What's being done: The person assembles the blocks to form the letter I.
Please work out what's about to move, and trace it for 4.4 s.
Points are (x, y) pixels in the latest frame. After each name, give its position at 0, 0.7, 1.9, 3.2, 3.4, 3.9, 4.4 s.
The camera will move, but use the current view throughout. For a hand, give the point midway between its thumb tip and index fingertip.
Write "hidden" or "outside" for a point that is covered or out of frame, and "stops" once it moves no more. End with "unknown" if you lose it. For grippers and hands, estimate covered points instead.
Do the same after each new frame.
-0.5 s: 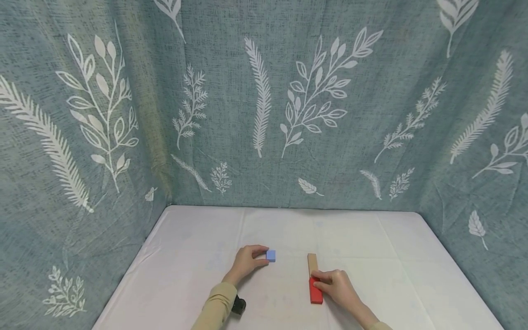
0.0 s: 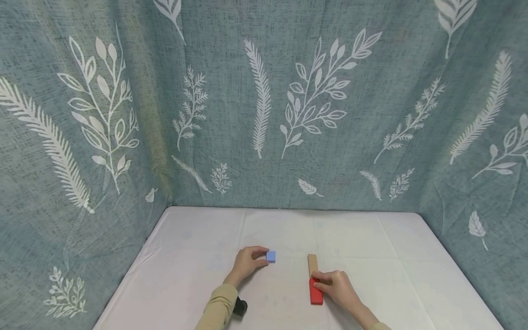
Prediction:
small blue cube block: (271, 257) (271, 257) (273, 245) (294, 229) (297, 229) (304, 229) (309, 234)
left hand: (259, 254) (259, 254) (261, 242) (281, 226) (284, 226) (290, 227) (296, 231)

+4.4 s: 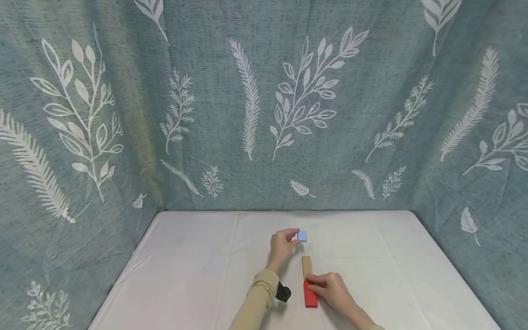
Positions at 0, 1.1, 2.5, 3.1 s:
small blue cube block: (302, 236) (303, 244) stops

